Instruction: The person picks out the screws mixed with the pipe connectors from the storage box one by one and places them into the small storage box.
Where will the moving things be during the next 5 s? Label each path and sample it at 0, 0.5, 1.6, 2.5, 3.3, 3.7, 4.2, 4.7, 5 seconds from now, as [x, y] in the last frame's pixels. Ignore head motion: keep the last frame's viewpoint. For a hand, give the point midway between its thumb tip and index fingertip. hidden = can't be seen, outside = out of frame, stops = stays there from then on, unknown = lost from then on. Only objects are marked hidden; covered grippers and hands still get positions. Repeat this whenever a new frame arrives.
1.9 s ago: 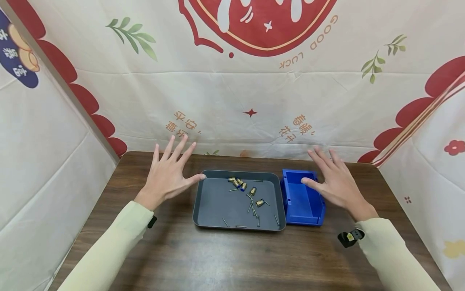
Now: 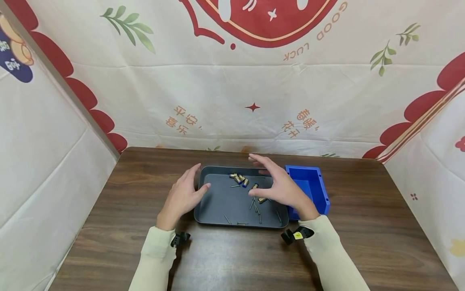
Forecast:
thin metal screw: [227, 219] [227, 219] [227, 219] hidden [231, 219] [233, 213] [231, 209] stops
left hand: [212, 174] [209, 177] [210, 181] stops
right hand: [257, 173] [241, 182] [233, 202] [236, 218] [238, 218] [242, 209] [242, 206] [236, 206] [235, 205]

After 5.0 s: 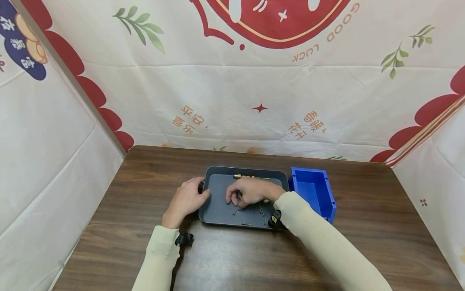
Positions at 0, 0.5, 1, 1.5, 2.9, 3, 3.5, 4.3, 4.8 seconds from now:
thin metal screw: [236, 209] [232, 204] [233, 206] [231, 198] [241, 178] [243, 178] [255, 176] [275, 174] [294, 175]
right hand: [240, 206] [240, 203] [241, 204] [240, 196] [248, 180] [250, 180] [259, 178] [283, 175] [300, 177]

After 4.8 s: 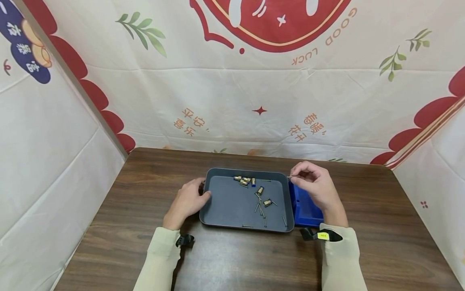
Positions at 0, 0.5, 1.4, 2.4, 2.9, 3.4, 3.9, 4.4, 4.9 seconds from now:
thin metal screw: [293, 176] [311, 177] [316, 176] [310, 173] [311, 203] stops
right hand: [300, 179] [317, 180] [324, 177] [323, 176] [323, 177] [324, 177] [322, 173] [309, 171] [293, 172]

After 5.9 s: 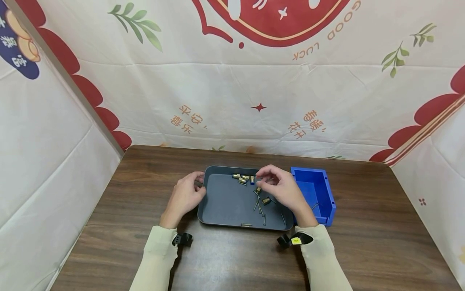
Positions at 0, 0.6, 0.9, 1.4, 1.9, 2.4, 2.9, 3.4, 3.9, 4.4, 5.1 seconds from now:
right hand: [265, 179] [262, 188] [263, 187] [288, 172] [290, 172] [266, 185] [272, 180] [277, 178] [275, 179] [267, 182] [252, 187]

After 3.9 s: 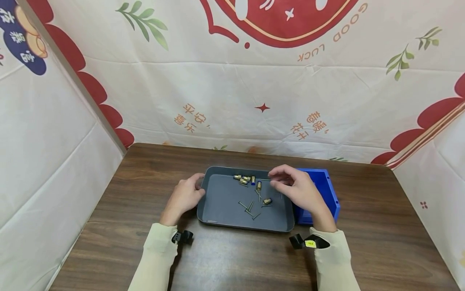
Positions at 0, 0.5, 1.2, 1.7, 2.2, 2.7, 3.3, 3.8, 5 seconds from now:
thin metal screw: [243, 205] [243, 205] [243, 205] [243, 205] [243, 205] [239, 200] [241, 200] [241, 196] [258, 182]
right hand: [278, 179] [270, 182] [254, 187] [248, 198] [248, 201] [246, 197] [249, 196] [250, 196] [266, 183]

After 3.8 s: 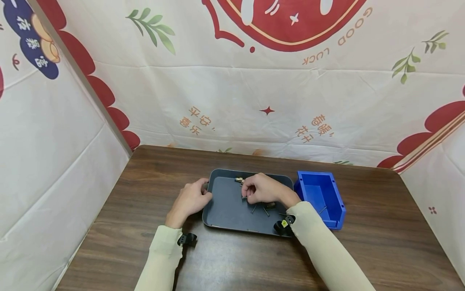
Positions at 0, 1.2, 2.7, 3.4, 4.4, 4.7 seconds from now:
thin metal screw: [246, 198] [262, 184] [333, 182] [328, 184] [315, 189] [315, 189]
right hand: [254, 198] [271, 185] [340, 181] stops

